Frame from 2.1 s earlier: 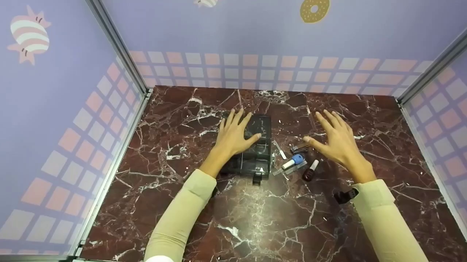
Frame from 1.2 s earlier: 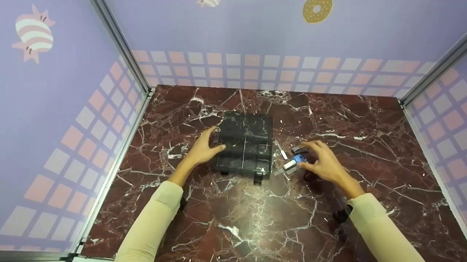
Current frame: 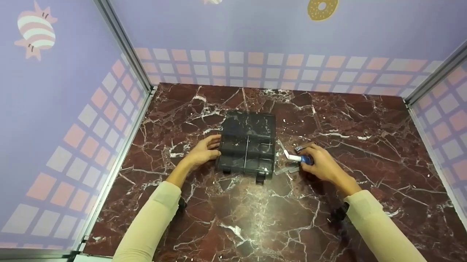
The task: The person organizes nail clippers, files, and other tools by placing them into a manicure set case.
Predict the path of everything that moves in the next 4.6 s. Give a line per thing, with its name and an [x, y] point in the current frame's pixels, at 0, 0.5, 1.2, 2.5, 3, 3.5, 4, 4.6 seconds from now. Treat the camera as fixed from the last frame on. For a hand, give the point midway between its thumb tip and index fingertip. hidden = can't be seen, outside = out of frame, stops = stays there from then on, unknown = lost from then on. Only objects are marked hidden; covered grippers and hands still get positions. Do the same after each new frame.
blue nail polish bottle: [300, 159] [275, 150] [261, 160] [260, 166] stops
dark red nail polish bottle: [316, 170] [316, 170] [316, 170] [314, 173] [305, 169] [273, 155] [260, 157] [260, 160]
right hand: [298, 156] [273, 150] [259, 158] [311, 171] [301, 167] [269, 155] [256, 155] [281, 156]

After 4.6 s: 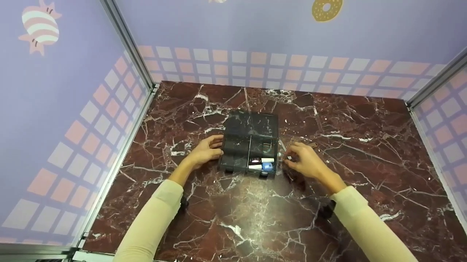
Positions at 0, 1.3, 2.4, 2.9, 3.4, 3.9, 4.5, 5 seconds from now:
metal nail file: hidden [284, 172] [285, 157] [262, 144] stops
right hand: [282, 156] [287, 168] [287, 154] [265, 142] [271, 143] [296, 158] [304, 173] [304, 174]

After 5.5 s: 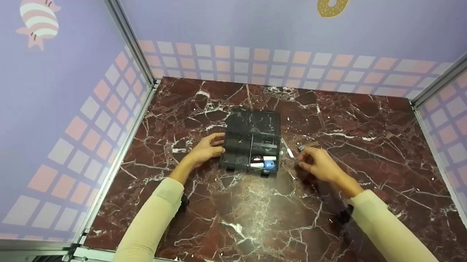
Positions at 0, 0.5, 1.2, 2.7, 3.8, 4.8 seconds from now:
metal nail file: [295, 160] [270, 147] [264, 150] [265, 150] hidden hidden
metal nail file: hidden [306, 173] [306, 173] [305, 172] [268, 143] [265, 146]
right hand: [296, 160] [275, 143] [270, 138] [309, 169] [273, 142] [286, 142]

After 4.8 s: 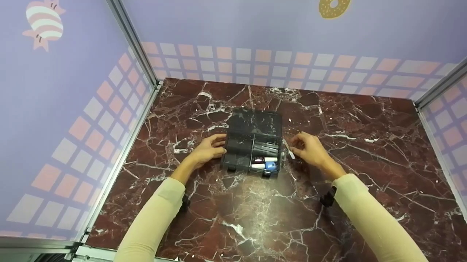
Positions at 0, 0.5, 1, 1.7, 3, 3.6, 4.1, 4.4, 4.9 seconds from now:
white-handled pointed nail file: [290, 151] [288, 149] [288, 150] [290, 146] [242, 138] [243, 145] stops
right hand: [288, 143] [287, 148] [290, 149] [294, 146] [243, 137] [281, 138] [307, 141] [310, 142] [313, 148]

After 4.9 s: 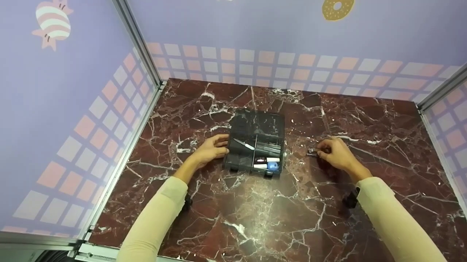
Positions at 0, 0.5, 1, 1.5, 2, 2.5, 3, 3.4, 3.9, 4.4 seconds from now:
large bronze-tinted nail clipper: [314, 151] [314, 151] [299, 140] [254, 142] [234, 153] [238, 161] stops
small silver nail clipper: [312, 155] [312, 155] [312, 155] [312, 155] [312, 155] [312, 155] [311, 157] [311, 158] [273, 150] [240, 153]
right hand: [315, 149] [315, 151] [298, 142] [255, 143] [236, 152] [254, 148] [306, 151] [311, 156] [276, 149] [242, 152]

